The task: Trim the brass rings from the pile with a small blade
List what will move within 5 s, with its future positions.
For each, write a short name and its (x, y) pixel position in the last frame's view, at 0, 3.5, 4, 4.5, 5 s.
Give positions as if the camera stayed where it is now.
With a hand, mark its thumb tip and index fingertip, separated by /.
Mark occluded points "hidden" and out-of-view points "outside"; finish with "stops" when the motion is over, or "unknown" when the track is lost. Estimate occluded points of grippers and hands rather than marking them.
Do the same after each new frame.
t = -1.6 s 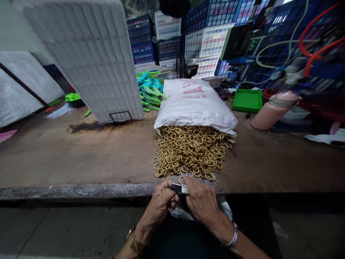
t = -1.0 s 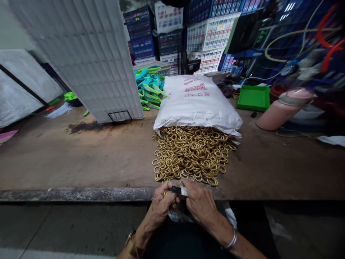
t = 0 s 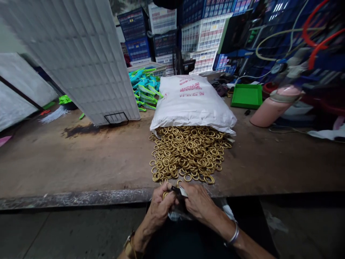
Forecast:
small blade with white-wrapped handle: (180, 191) hidden (205, 187) (201, 184) (197, 189)
brass ring: hidden hidden (196, 182) (191, 185) (187, 187)

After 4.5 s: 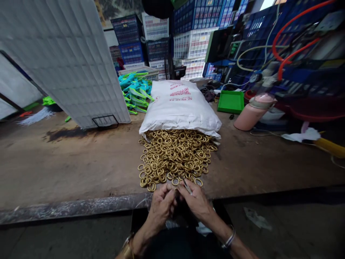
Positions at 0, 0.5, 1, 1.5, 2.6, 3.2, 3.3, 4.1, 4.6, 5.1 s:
small blade with white-wrapped handle: (187, 188) (183, 192) (179, 190) (173, 186) (181, 187) (172, 194) (172, 195) (168, 188) (175, 183) (175, 186)
brass ring: (177, 189) (174, 191) (168, 204) (160, 209) hidden hidden hidden hidden hidden hidden
brass ring: hidden hidden (167, 189) (167, 189) (167, 188) (166, 189) (166, 189) (154, 201) hidden hidden
left hand: (177, 189)/(178, 197) (173, 192)/(175, 196) (167, 204)/(170, 212) (160, 195)/(164, 204) (169, 191)/(172, 199) (167, 191)/(168, 196) (167, 191)/(167, 198) (155, 198)/(157, 197) (166, 192)/(166, 190) (167, 192)/(170, 195)
right hand: (178, 184)/(181, 194) (182, 193)/(179, 196) (188, 196)/(181, 191) (183, 187)/(177, 185) (172, 185)/(174, 193) (181, 201)/(173, 196) (181, 201)/(173, 195) (174, 193)/(171, 185) (170, 181)/(171, 187) (167, 184)/(169, 189)

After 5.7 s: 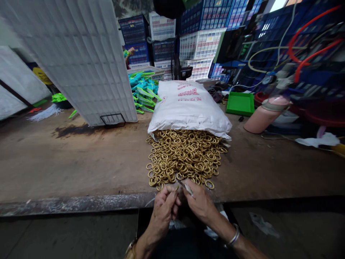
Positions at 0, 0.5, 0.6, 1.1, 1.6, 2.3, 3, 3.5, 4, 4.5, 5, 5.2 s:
small blade with white-wrapped handle: (187, 189) (178, 194) (177, 192) (176, 183) (194, 178) (186, 186) (180, 193) (179, 192) (219, 183) (208, 185) (187, 190) (185, 188)
brass ring: (177, 189) (171, 194) (171, 195) (170, 201) hidden hidden hidden hidden hidden hidden hidden hidden
brass ring: hidden hidden hidden hidden (179, 183) (175, 186) (175, 189) (172, 190) (176, 197) hidden hidden hidden
handful of brass rings: hidden hidden hidden (164, 213) (173, 206) hidden hidden hidden (170, 210) (173, 210) hidden hidden
left hand: (175, 189)/(177, 199) (174, 192)/(174, 201) (173, 195)/(174, 205) (170, 197)/(173, 198) (176, 189)/(177, 186) (179, 191)/(181, 196) (176, 190)/(176, 198) (175, 191)/(174, 199) (175, 191)/(178, 198) (178, 191)/(179, 196) (176, 190)/(177, 197) (176, 191)/(177, 199)
right hand: (185, 189)/(183, 193) (188, 198)/(182, 193) (189, 194)/(182, 190) (186, 186)/(181, 181) (181, 180)/(182, 186) (177, 183)/(183, 191) (187, 198)/(179, 194) (188, 199)/(180, 192) (217, 185)/(217, 183) (211, 187)/(208, 186) (179, 187)/(180, 192) (176, 185)/(179, 193)

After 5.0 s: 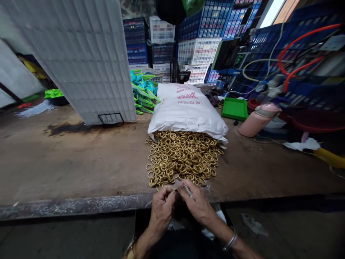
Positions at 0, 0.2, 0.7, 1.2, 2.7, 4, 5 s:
small blade with white-wrapped handle: (188, 190) (185, 188) (189, 187) (182, 188) (190, 173) (178, 178) (180, 176)
brass ring: (176, 189) (175, 188) (177, 190) (176, 198) hidden hidden hidden
left hand: (178, 190)/(178, 197) (178, 191)/(178, 199) (174, 190)/(175, 198) (175, 198)/(174, 205) (175, 172)/(176, 174) (175, 173)/(174, 180) (169, 175)/(169, 182)
right hand: (179, 187)/(180, 192) (177, 185)/(179, 193) (182, 186)/(182, 193) (189, 195)/(183, 191) (181, 171)/(182, 178) (187, 184)/(179, 181) (172, 173)/(174, 181)

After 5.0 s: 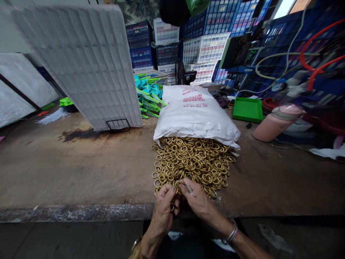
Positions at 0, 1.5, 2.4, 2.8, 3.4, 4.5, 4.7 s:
small blade with white-wrapped handle: (188, 187) (190, 184) (182, 192) (184, 186) (184, 190) stops
handful of brass rings: (172, 206) (174, 210) hidden hidden (170, 214) (167, 210) (168, 210)
left hand: (175, 187)/(176, 193) (179, 189)/(181, 194) (178, 190)/(177, 195) (176, 194)/(175, 199) (172, 193)/(174, 201) (168, 189)/(168, 189) (171, 190)/(172, 195)
right hand: (179, 184)/(182, 192) (180, 186)/(183, 191) (194, 200)/(184, 195) (192, 193)/(186, 189) (176, 188)/(179, 197) (178, 191)/(179, 197) (177, 191)/(180, 197)

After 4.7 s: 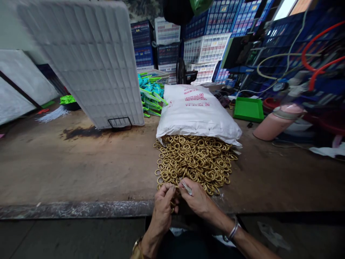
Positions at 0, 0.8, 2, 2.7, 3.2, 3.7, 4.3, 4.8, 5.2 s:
small blade with white-wrapped handle: (187, 189) (192, 184) (189, 182) (189, 183) (188, 193) (189, 188) (187, 196) (188, 203) (183, 196)
handful of brass rings: (172, 206) (175, 205) (177, 210) (176, 208) (175, 206) (177, 211) (177, 238) hidden hidden
left hand: (175, 186)/(176, 191) (176, 184)/(176, 188) (180, 188)/(180, 184) (180, 189)/(179, 188) (179, 188)/(176, 188) (181, 193)/(177, 194) (184, 230)/(186, 227) (194, 216)/(193, 213) (188, 215)/(189, 213)
right hand: (181, 187)/(184, 193) (183, 183)/(183, 189) (181, 184)/(183, 191) (181, 182)/(184, 189) (194, 195)/(186, 191) (199, 194)/(191, 189) (193, 198)/(191, 195) (198, 208)/(189, 199) (189, 201)/(186, 194)

